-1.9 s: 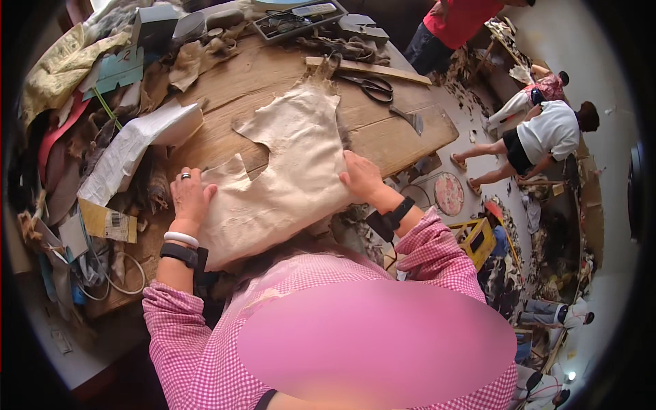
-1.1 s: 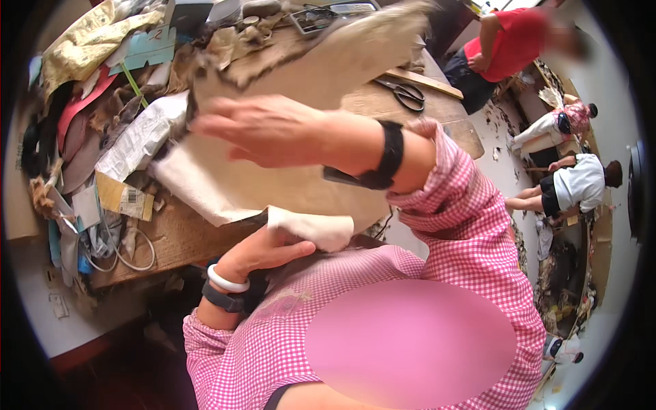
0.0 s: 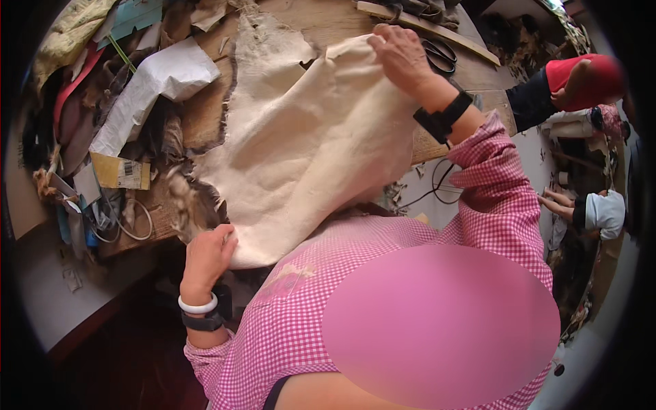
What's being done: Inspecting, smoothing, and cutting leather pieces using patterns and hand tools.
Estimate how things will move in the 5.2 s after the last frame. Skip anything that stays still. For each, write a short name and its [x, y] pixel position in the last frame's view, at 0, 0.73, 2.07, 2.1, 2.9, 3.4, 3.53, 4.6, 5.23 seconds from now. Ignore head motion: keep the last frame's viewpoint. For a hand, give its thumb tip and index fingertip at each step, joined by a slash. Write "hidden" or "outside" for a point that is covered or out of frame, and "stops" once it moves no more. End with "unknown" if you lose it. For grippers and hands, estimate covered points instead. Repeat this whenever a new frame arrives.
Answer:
cream hide with dark fur side: [302, 149] [326, 135] [304, 134] [303, 136] [309, 139] [321, 128] [325, 129] [319, 115] [313, 101]
left hand: [231, 237]/[229, 227] [305, 203]/[299, 167] [266, 78]/[267, 50] [264, 79]/[266, 53] [257, 80]/[251, 55] [258, 81]/[251, 54] [257, 78]/[250, 50] [171, 32]/[166, 15] [267, 148]/[254, 104]
right hand: [378, 55]/[371, 46] [373, 182]/[356, 144] [391, 128]/[390, 125] [388, 118]/[388, 114] [380, 128]/[369, 103] [362, 123]/[350, 81] [357, 100]/[346, 61] [407, 21]/[410, 16] [381, 129]/[367, 97]

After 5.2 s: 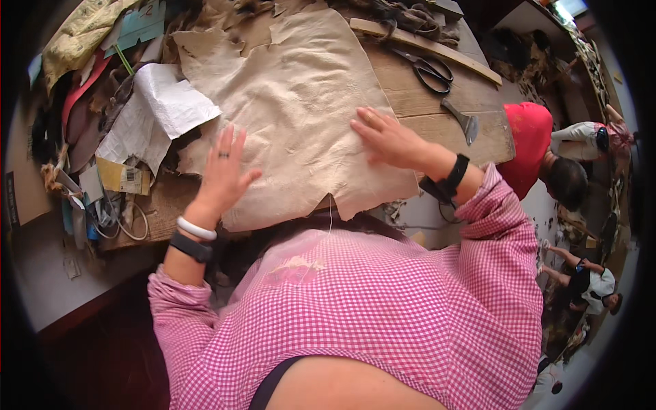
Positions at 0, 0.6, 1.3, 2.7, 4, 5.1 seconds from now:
yellow and white paper pattern: [152, 121] [152, 121] [163, 121] [247, 118] [330, 141] [442, 70]
left hand: [252, 168]/[240, 126] [239, 143]/[214, 121] [215, 150]/[203, 133] [242, 152]/[246, 145] [332, 226]/[340, 221] [243, 241]/[240, 229]
right hand: [366, 151]/[352, 119] [351, 190]/[322, 174] [422, 258]/[396, 241] [404, 210]/[403, 191] [370, 137]/[360, 103] [406, 175]/[412, 171]

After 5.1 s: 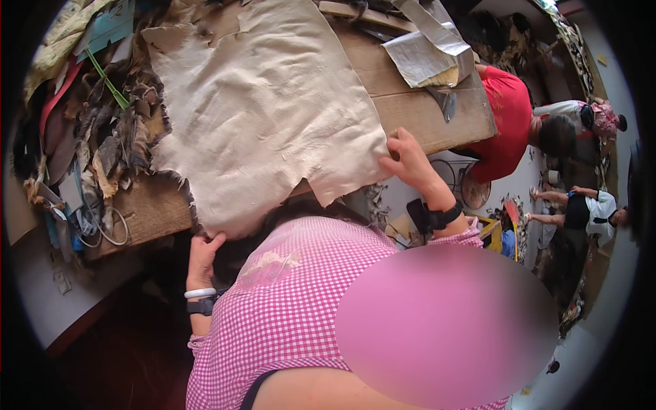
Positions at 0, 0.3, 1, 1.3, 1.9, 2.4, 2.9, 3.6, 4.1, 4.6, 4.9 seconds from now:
cream hide with dark fur side: [266, 113] [260, 108] [214, 109] [250, 118] [246, 118] [244, 113] [241, 117] [211, 63] outside [221, 70] [215, 74]
left hand: [222, 235]/[219, 222] [149, 199]/[147, 184] [27, 164]/[49, 134] [101, 135]/[105, 129] [152, 169]/[144, 167] [142, 168]/[147, 154] [156, 175]/[153, 147] [86, 158]/[79, 145] unknown
right hand: [385, 157]/[391, 152] [390, 91]/[382, 84] outside [345, 59]/[341, 61] [340, 91]/[348, 88] [338, 81]/[342, 80] [346, 99]/[330, 81] [383, 14]/outside outside [345, 59]/[334, 59] [293, 75]/[286, 55]

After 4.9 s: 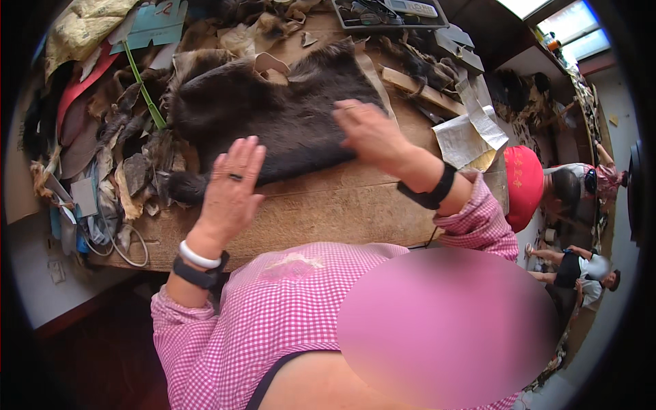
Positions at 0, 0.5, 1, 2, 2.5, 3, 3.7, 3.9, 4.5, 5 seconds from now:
cream hide with dark fur side: [272, 123] [280, 125] [273, 119] [273, 119] [273, 119] [273, 119] [285, 125] [300, 144] [318, 177] [322, 176]
left hand: [254, 199]/[258, 150] [259, 210]/[242, 166] [278, 174]/[266, 135] [248, 175]/[241, 139] [236, 176]/[228, 141] [229, 165]/[223, 133] [187, 100]/[182, 92] [214, 107]/[213, 92] [236, 190]/[237, 188] [223, 163]/[216, 161]
right hand: [349, 142]/[345, 120] [335, 196]/[323, 154] [317, 145]/[311, 108] [341, 153]/[319, 128] [347, 145]/[331, 115] [301, 146]/[281, 122] [381, 91]/[386, 85] [398, 198]/[401, 194] [411, 215]/[411, 210] [422, 229]/[425, 223]

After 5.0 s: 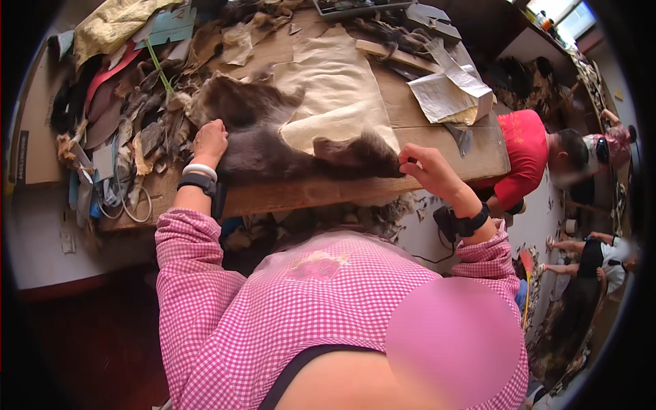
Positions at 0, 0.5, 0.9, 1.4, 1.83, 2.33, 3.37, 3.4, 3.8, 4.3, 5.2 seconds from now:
cream hide with dark fur side: [297, 118] [303, 133] [302, 139] [306, 145] [300, 143] [294, 136] [290, 97] stops
yellow and white paper pattern: [451, 94] [451, 94] [451, 94] [451, 94] [451, 94] [451, 94] [443, 99] [443, 98] [454, 65] [347, 95] [324, 159]
left hand: [224, 130]/[219, 128] [233, 235]/[232, 235] [270, 230]/[271, 217] [244, 138]/[239, 112] [218, 103]/[221, 88] [234, 83]/[234, 53] [257, 208]/[244, 177] [257, 208]/[244, 177] [253, 206]/[246, 169] [279, 175]/[247, 130] [257, 162]/[255, 134]
right hand: [403, 169]/[404, 163] [397, 151]/[398, 145] [376, 209]/[374, 207] [339, 120]/[326, 98] [336, 118]/[320, 91] [323, 104]/[315, 77] [471, 105]/[479, 92] [473, 104]/[481, 93] [501, 48]/[497, 46] [440, 5]/outside [426, 120]/[424, 118]

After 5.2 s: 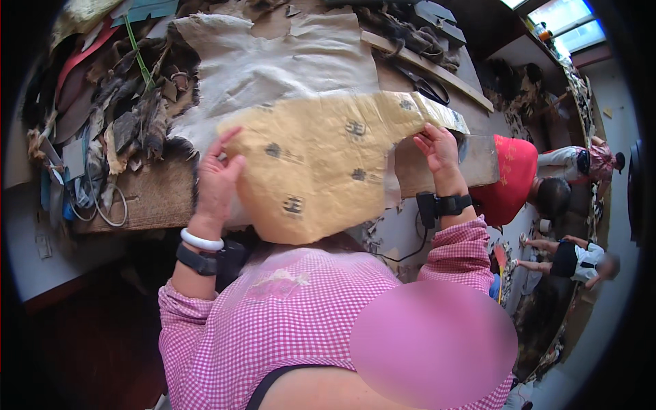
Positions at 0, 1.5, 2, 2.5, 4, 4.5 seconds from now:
yellow and white paper pattern: [318, 159] [294, 163] [281, 164] [278, 168] [293, 161] [294, 160]
left hand: [247, 164]/[244, 132] [209, 169]/[207, 149] [214, 165]/[211, 147] [214, 196]/[196, 174] [272, 167]/[260, 126] [273, 168]/[262, 128]
right hand: [426, 124]/[423, 121] [365, 102]/[371, 94] [342, 106]/[336, 89] [299, 159]/[266, 128] [329, 124]/[319, 97] [354, 107]/[360, 95]

